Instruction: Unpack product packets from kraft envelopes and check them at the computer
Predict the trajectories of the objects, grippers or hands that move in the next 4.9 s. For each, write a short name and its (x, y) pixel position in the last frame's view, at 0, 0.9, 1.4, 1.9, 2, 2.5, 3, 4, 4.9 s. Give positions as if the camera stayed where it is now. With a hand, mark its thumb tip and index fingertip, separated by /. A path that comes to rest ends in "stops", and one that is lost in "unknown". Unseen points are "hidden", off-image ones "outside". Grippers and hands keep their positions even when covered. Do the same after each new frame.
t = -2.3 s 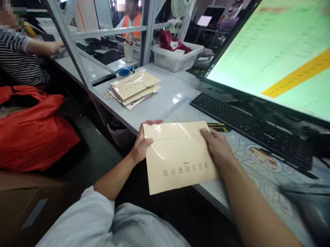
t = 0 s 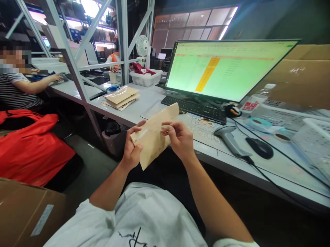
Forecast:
kraft paper envelope: (154, 136) (151, 139) (140, 125) (134, 128) (135, 129) (143, 128) (107, 101) (123, 103) (150, 150)
left hand: (145, 143)/(141, 130) (131, 136)/(124, 127) (111, 124)/(105, 118) (114, 121)/(103, 119) (117, 122)/(112, 120) (117, 130)/(121, 127) (98, 119)/(100, 120) (113, 126)/(114, 117) (125, 140)/(131, 140)

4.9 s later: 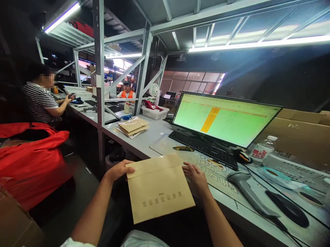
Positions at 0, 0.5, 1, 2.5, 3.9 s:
kraft paper envelope: (159, 187) (159, 191) (164, 194) (171, 222) (168, 229)
left hand: (136, 171)/(140, 171) (144, 176)/(147, 176) (143, 180)/(147, 178) (160, 188)/(165, 185) (154, 186)/(156, 184)
right hand: (188, 163)/(182, 164) (179, 167)/(180, 170) (182, 174)/(185, 173) (167, 190)/(168, 191) (162, 186)/(163, 187)

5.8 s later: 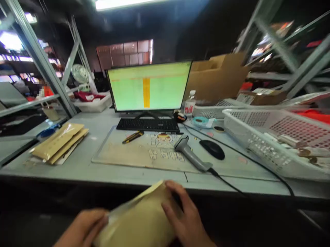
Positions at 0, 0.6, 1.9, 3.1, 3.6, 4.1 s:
kraft paper envelope: (140, 221) (131, 227) (162, 178) (156, 142) (160, 131) (155, 126)
right hand: (167, 202)/(167, 188) outside (108, 165)/(116, 156) (160, 133)/(164, 132) (162, 126)/(161, 117) (160, 116)/(153, 110)

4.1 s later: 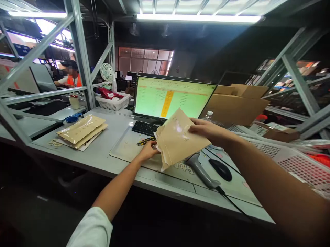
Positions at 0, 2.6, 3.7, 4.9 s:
kraft paper envelope: (179, 139) (207, 140) (207, 144) (261, 207)
left hand: (163, 154)/(159, 144) (180, 155)/(176, 143) (180, 151)/(180, 145) (287, 245)/(281, 202)
right hand: (187, 132)/(178, 125) (221, 135)/(212, 120) (233, 146)/(230, 129) unknown

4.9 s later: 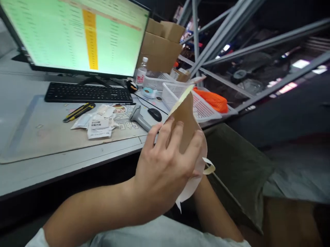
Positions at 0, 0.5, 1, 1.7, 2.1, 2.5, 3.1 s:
white packet with black item: (100, 128) (100, 128) (104, 131) (99, 103) (99, 104) (102, 107) (95, 103)
left hand: (199, 160)/(200, 131) (159, 138)/(158, 128) (105, 139)/(103, 123) (97, 94)/(96, 100) (104, 104)/(100, 106) (103, 106)/(100, 110) (99, 100)/(97, 104)

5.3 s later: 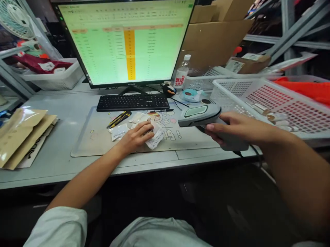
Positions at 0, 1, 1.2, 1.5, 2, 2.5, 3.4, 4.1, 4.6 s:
grey barcode scanner: hidden (215, 137) (214, 135) (208, 126) (193, 126) (196, 129) stops
white packet with black item: (154, 137) (169, 151) (169, 153) (165, 154) (111, 158) (86, 141) (83, 144) stops
white packet with barcode: (140, 136) (140, 136) (140, 136) (140, 136) (140, 136) (140, 136) (147, 135) (152, 146) (151, 148)
left hand: (149, 137)/(154, 137) (162, 154)/(170, 148) (163, 155)/(171, 149) (164, 162)/(167, 148) (101, 161)/(116, 150) (93, 145)/(91, 137) (151, 134)/(144, 132) (152, 144)/(146, 143) (151, 141)/(148, 141)

